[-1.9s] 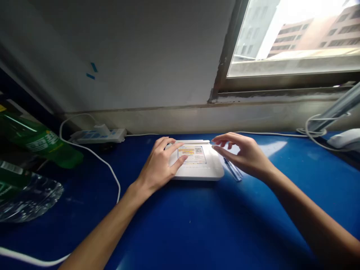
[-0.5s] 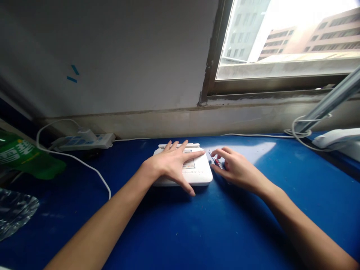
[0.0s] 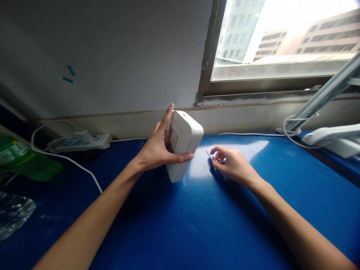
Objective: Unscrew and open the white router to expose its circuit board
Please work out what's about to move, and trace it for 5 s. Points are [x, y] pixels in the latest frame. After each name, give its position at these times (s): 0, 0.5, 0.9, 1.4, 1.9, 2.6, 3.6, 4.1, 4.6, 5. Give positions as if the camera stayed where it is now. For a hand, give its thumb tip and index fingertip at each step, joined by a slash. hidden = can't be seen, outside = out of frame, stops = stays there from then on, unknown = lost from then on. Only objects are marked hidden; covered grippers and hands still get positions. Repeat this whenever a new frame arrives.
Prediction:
white router: [182, 146] [161, 158] [167, 166] [175, 170] stops
small screwdriver with translucent blue handle: [214, 160] [213, 157] [215, 152] [208, 151] [196, 146] [192, 145] [193, 147] stops
left hand: [193, 156]/[171, 106] [161, 169]/[131, 128] [163, 180]/[155, 146] [168, 192]/[160, 153] [170, 189]/[167, 158] stops
right hand: [213, 160]/[211, 157] [214, 159]/[211, 155] [212, 152]/[212, 149] [206, 153]/[206, 152] [202, 149]/[196, 152] [184, 144]/[194, 148] [193, 144]/[176, 132] [189, 142]/[178, 136] [189, 144]/[178, 139] [184, 146]/[180, 143]

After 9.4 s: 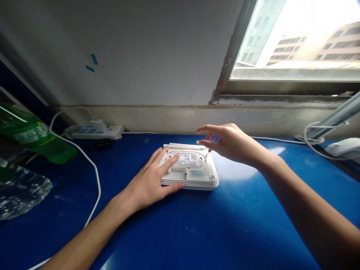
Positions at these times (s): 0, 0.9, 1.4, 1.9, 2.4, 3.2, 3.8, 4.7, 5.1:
right hand: [201, 142]/[196, 134] [208, 146]/[196, 133] [211, 143]/[200, 127] [210, 145]/[192, 128] [202, 142]/[195, 138] [203, 141]/[195, 132] [208, 146]/[195, 129] [202, 145]/[205, 141] [200, 142]/[204, 143]

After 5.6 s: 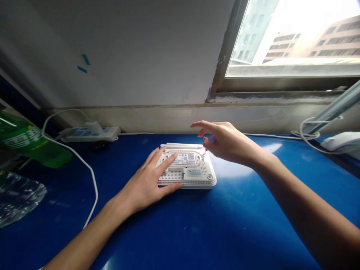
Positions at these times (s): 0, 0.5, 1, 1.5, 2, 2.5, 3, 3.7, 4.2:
small screwdriver with translucent blue handle: [210, 142] [208, 142] [206, 143] [211, 138] [217, 132] [229, 128] [259, 130] [250, 132] [240, 140]
small black screw: hidden hidden hidden hidden [204, 154] [211, 154] [215, 161] [222, 170] [222, 170]
left hand: [180, 184]/[176, 154] [180, 184]/[176, 154] [179, 185]/[176, 154] [180, 185]/[176, 154] [184, 171]/[180, 152] [211, 154]/[211, 157] [225, 162]/[223, 164] [200, 166]/[202, 154] [187, 190]/[189, 157]
right hand: [204, 139]/[191, 130] [197, 142]/[190, 135] [199, 147]/[190, 133] [204, 141]/[193, 126] [208, 136]/[201, 118] [220, 133]/[212, 116] [251, 136]/[236, 114] [237, 136]/[249, 118] [226, 143]/[240, 120]

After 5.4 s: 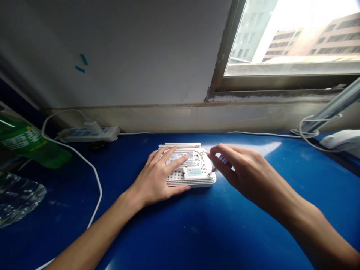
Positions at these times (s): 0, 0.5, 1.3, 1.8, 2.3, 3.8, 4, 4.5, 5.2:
right hand: [211, 158]/[214, 164] [205, 156]/[200, 153] [213, 162]/[199, 155] [206, 159]/[199, 153] [210, 164]/[205, 161] [207, 160]/[197, 160] [213, 168]/[190, 155] [204, 165]/[193, 153] [214, 166]/[191, 152]

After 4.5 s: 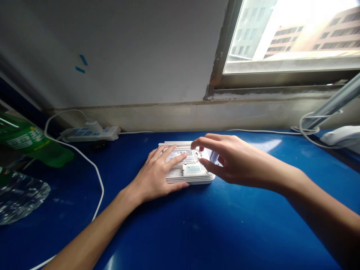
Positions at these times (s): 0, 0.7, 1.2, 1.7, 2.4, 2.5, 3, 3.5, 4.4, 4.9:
right hand: [203, 162]/[191, 151] [212, 163]/[189, 150] [207, 167]/[194, 157] [201, 162]/[197, 158] [212, 160]/[186, 144] [205, 161]/[189, 149] [205, 157]/[197, 157] [206, 156]/[194, 155] [212, 160]/[188, 149] [211, 162]/[187, 147]

